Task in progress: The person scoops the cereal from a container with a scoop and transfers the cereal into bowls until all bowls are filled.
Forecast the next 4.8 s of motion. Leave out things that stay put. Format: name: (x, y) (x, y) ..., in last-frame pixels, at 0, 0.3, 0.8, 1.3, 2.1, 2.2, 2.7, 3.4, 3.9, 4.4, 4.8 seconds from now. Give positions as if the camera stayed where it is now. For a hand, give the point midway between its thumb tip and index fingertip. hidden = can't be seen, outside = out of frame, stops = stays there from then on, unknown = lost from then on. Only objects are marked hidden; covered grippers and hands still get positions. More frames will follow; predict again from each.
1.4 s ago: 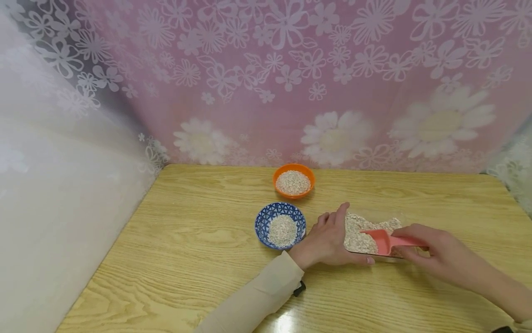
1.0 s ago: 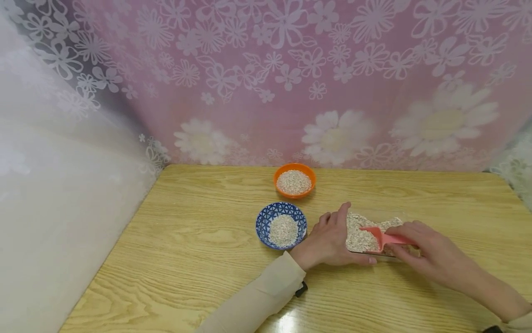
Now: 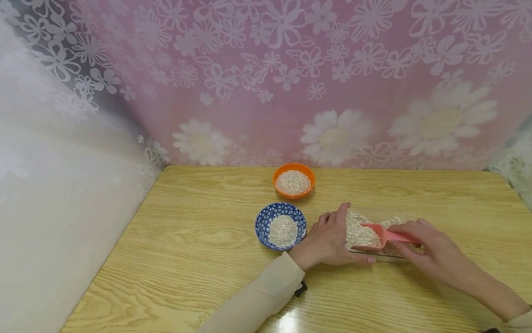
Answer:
pink plastic scoop: (383, 236) (388, 233) (398, 225) (407, 212) (388, 207) (384, 207) (355, 207) (318, 211) (297, 214) (294, 218) (300, 217)
left hand: (367, 229) (367, 229) (367, 228) (365, 227) (318, 212) (309, 212) (288, 219) (286, 223) stops
right hand: (395, 242) (402, 239) (416, 227) (425, 217) (405, 212) (401, 212) (372, 209) (330, 213) (309, 215) (305, 219) (314, 218)

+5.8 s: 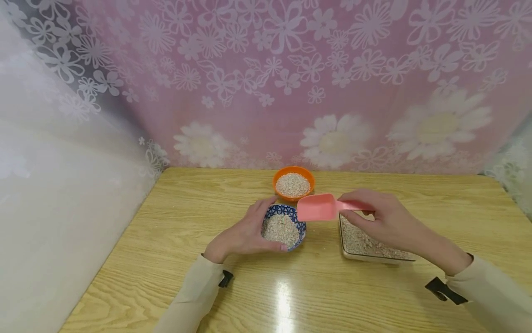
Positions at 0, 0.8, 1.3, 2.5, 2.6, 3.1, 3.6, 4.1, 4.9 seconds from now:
pink plastic scoop: (328, 207) (391, 216) (405, 223) (386, 223) (383, 223) (375, 228) (379, 228) (378, 229) (388, 227)
left hand: (288, 220) (329, 217) (357, 223) (363, 229) stops
right hand: (345, 211) (407, 218) (420, 221) (400, 222) (396, 224) (387, 228) (391, 228) (388, 231) (401, 228)

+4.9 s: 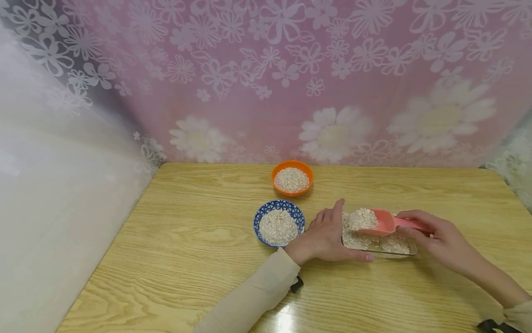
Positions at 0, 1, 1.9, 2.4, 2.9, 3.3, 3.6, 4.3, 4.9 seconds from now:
pink plastic scoop: (388, 222) (391, 206) (354, 202) (326, 206) (306, 209) (301, 210) (300, 206) (322, 202) (370, 206)
left hand: (363, 225) (350, 209) (288, 217) (285, 221) (286, 221) (286, 222) (286, 221) (285, 219) (304, 214)
right hand: (402, 223) (409, 211) (371, 205) (341, 208) (317, 209) (313, 208) (318, 206) (337, 206) (384, 209)

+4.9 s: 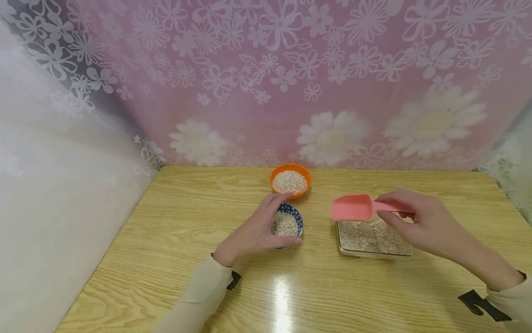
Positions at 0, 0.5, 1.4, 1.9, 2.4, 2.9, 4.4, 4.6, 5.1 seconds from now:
pink plastic scoop: (366, 207) (396, 213) (401, 224) (401, 224) (397, 231) (381, 238) (390, 223) (398, 213) (395, 208)
left hand: (302, 216) (328, 220) (361, 229) stops
right hand: (380, 210) (412, 214) (411, 220) (416, 219) (405, 227) (394, 238) (406, 225) (415, 220) (412, 215)

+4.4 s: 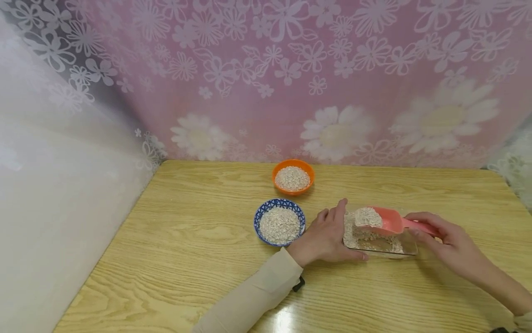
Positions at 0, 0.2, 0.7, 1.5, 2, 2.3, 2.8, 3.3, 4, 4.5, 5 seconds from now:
pink plastic scoop: (395, 222) (403, 212) (400, 207) (368, 199) (339, 199) (321, 200) (302, 202) (299, 205) (300, 207) (300, 201) (315, 206)
right hand: (412, 225) (421, 220) (419, 214) (386, 203) (354, 201) (337, 201) (313, 202) (309, 207) (314, 207) (320, 202) (328, 209)

